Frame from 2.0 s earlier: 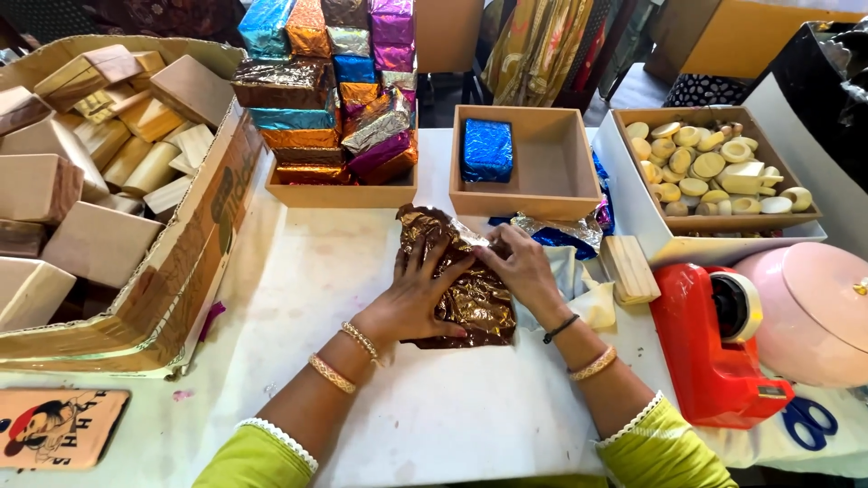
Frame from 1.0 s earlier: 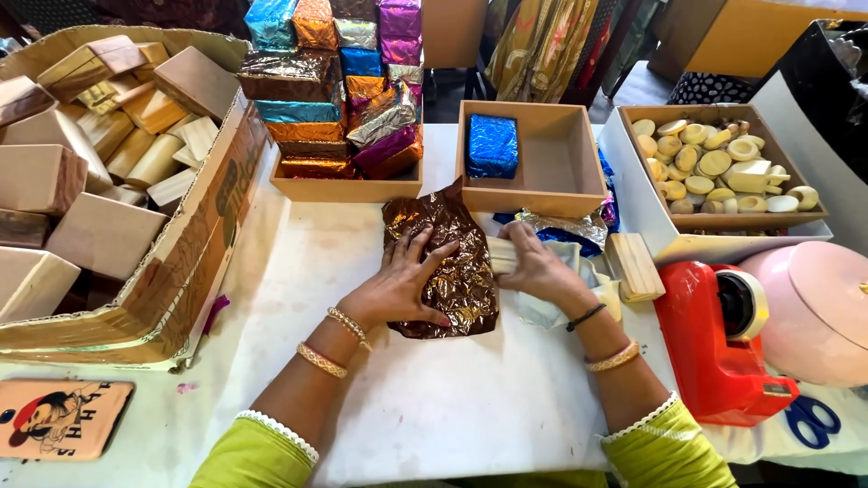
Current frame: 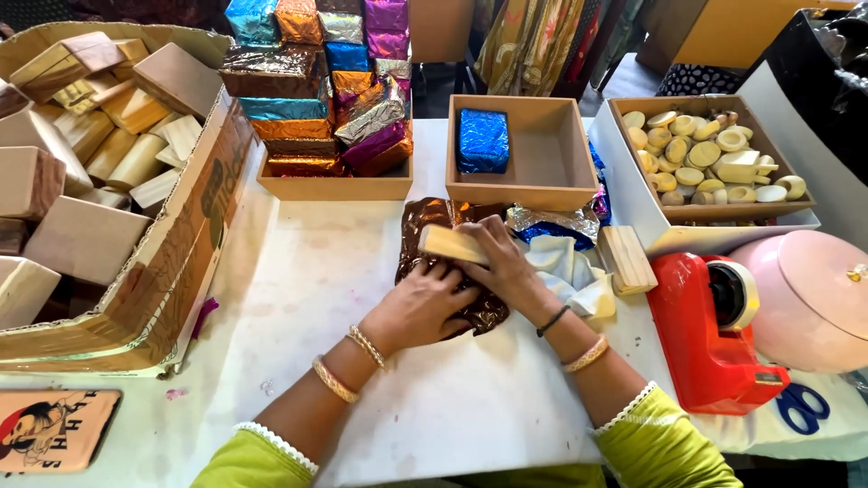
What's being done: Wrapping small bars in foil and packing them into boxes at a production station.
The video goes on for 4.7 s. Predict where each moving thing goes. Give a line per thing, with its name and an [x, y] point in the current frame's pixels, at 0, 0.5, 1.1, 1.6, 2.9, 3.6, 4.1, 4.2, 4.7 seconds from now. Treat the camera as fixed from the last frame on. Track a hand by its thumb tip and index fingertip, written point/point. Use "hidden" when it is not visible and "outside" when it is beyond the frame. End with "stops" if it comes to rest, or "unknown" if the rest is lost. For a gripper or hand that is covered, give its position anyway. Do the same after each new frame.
brown and silver foil sheet: [450, 268] [465, 285] [463, 294] [459, 260] [456, 287] [464, 292] [468, 289] stops
small pale wooden block: [454, 245] [459, 262] [464, 270] [463, 267] hidden hidden hidden hidden hidden
left hand: [469, 328]/[474, 292] [459, 355]/[450, 342] [440, 293]/[440, 242] [440, 284]/[430, 237] [397, 263]/[406, 262] [451, 292]/[454, 262] [450, 294]/[447, 266] stops
right hand: [460, 261]/[466, 226] [471, 290]/[464, 243] [474, 296]/[467, 247] [478, 294]/[471, 245] [494, 300]/[495, 288] [485, 295]/[494, 284] [483, 293]/[476, 257] [489, 290]/[484, 260] [495, 249]/[499, 233]

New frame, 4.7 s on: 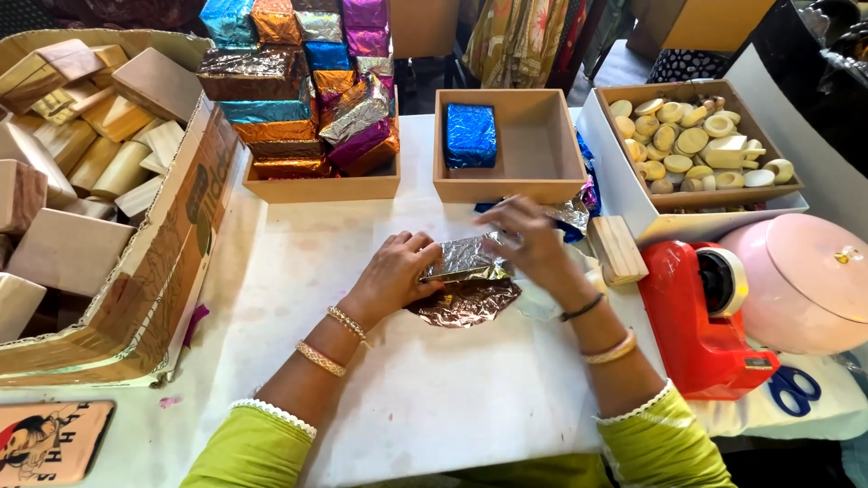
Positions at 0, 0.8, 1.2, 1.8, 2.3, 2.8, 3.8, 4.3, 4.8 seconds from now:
brown and silver foil sheet: [462, 277] [443, 276] [442, 277] [440, 270] [443, 276] [454, 279] [449, 260] [456, 257] [449, 251]
left hand: [441, 287]/[435, 260] [377, 258]/[379, 247] [408, 268]/[408, 249] [399, 263]/[399, 241] [380, 242]/[377, 233] [433, 281]/[432, 264] [430, 282]/[435, 264] [440, 296]/[435, 271] [417, 249]/[404, 255]
right hand: [483, 239]/[487, 223] [460, 283]/[444, 255] [461, 283]/[445, 256] [462, 282]/[448, 252] [463, 279]/[447, 252] [470, 281]/[454, 255] [480, 272]/[481, 256] [478, 240]/[492, 236] [477, 242]/[489, 237]

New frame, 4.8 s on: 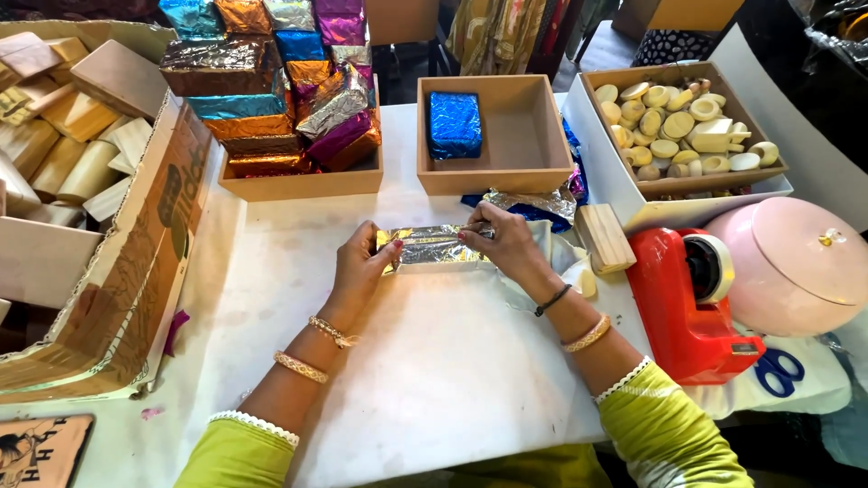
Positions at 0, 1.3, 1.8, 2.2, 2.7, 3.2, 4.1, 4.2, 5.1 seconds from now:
brown and silver foil sheet: [433, 245] [445, 254] [445, 250] [446, 250] [451, 251] [450, 248] [420, 246] stops
left hand: [400, 244]/[387, 250] [427, 256]/[428, 237] [434, 258]/[427, 238] [433, 254]/[427, 239] [431, 256]/[427, 246] [423, 251]/[441, 242] [400, 241]/[412, 227] [383, 238]/[391, 227] [388, 246]/[397, 239]
right hand: [460, 235]/[473, 230] [473, 232]/[467, 235] [463, 248]/[458, 232] [462, 248]/[458, 238] [469, 242]/[467, 235] [468, 234]/[472, 227] [445, 245]/[444, 235] stops

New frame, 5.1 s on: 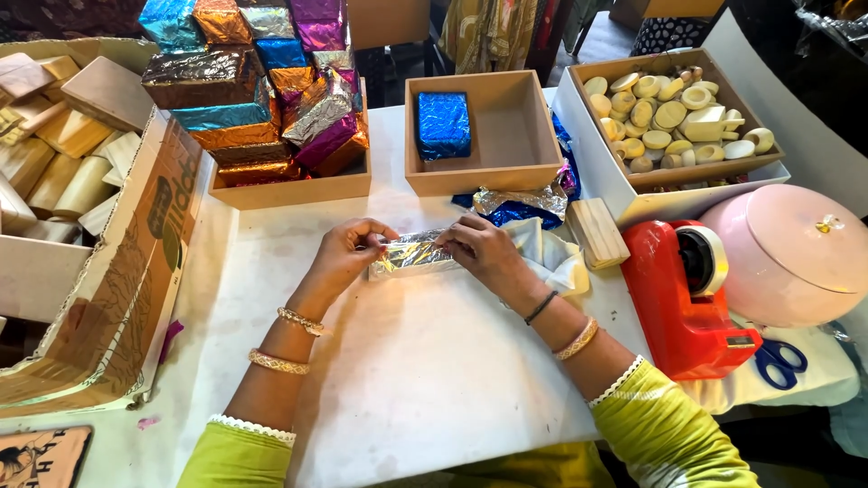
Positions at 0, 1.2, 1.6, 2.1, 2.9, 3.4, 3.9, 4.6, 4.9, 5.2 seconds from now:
brown and silver foil sheet: [414, 252] [414, 248] [411, 241] [421, 245] [438, 241] stops
piece of clear tape: hidden hidden hidden hidden hidden hidden hidden [750, 344] [741, 355] [641, 346]
left hand: [386, 249]/[395, 241] [394, 246]/[378, 252] [426, 264]/[425, 249] [438, 279]/[435, 241] stops
right hand: [445, 246]/[442, 242] [445, 250]/[437, 243] [447, 249]/[439, 242] [455, 240]/[453, 218] [594, 262]/[598, 248] [746, 322]/[749, 318] [741, 325]/[749, 323] [742, 349]/[762, 347] [731, 363]/[740, 364] [647, 351]/[655, 348]

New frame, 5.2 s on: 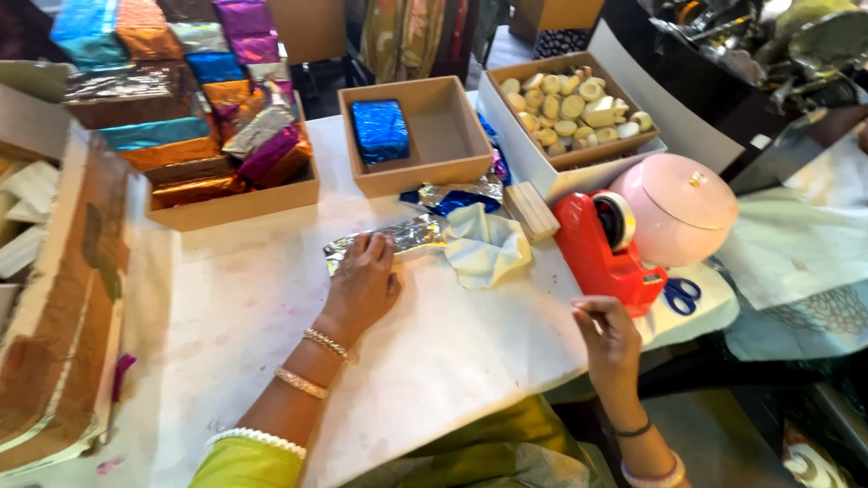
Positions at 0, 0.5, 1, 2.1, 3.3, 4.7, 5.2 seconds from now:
brown and silver foil sheet: [393, 239] [379, 246] [377, 244] [395, 240] [364, 221] [370, 231] [364, 232]
piece of clear tape: [576, 306] [409, 230] [392, 225] hidden hidden hidden hidden
left hand: [393, 274]/[387, 239] [397, 280]/[390, 244] [397, 279]/[392, 253] [393, 267]/[379, 217] [372, 209]/[361, 193] [370, 203]/[365, 202] [347, 202]/[355, 198]
right hand: [581, 309]/[587, 306] [411, 232]/[417, 224] [397, 242]/[404, 226] [407, 187]/[421, 193] [376, 232]/[370, 202] [377, 214]/[389, 198] [376, 223]/[367, 203]

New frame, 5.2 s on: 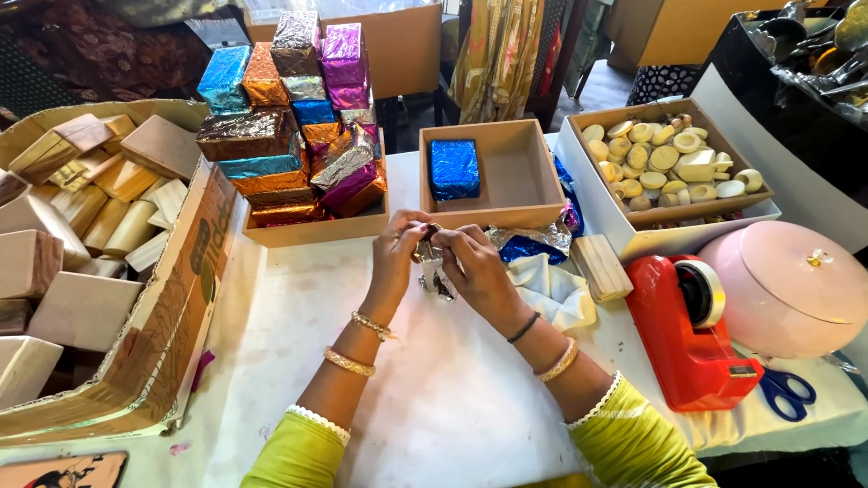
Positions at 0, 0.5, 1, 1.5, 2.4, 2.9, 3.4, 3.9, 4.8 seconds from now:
brown and silver foil sheet: [433, 260] [431, 258] [435, 257] [446, 258] [446, 255] [450, 264] [443, 261] [442, 252] [440, 245]
left hand: [422, 230]/[430, 227] [421, 251]/[410, 253] [429, 252]/[427, 244] [444, 266]/[444, 247] [446, 264]/[446, 246] [442, 258]/[445, 240] [440, 257]/[438, 228] [441, 256]/[439, 241] [440, 253]/[440, 239]
right hand: [445, 254]/[438, 234] [442, 256]/[434, 237] [446, 250]/[446, 228] [456, 243]/[453, 218] [446, 234]/[442, 226] [453, 245]/[448, 237] [451, 258]/[446, 244] [449, 250]/[450, 244] [754, 373]/[766, 369]

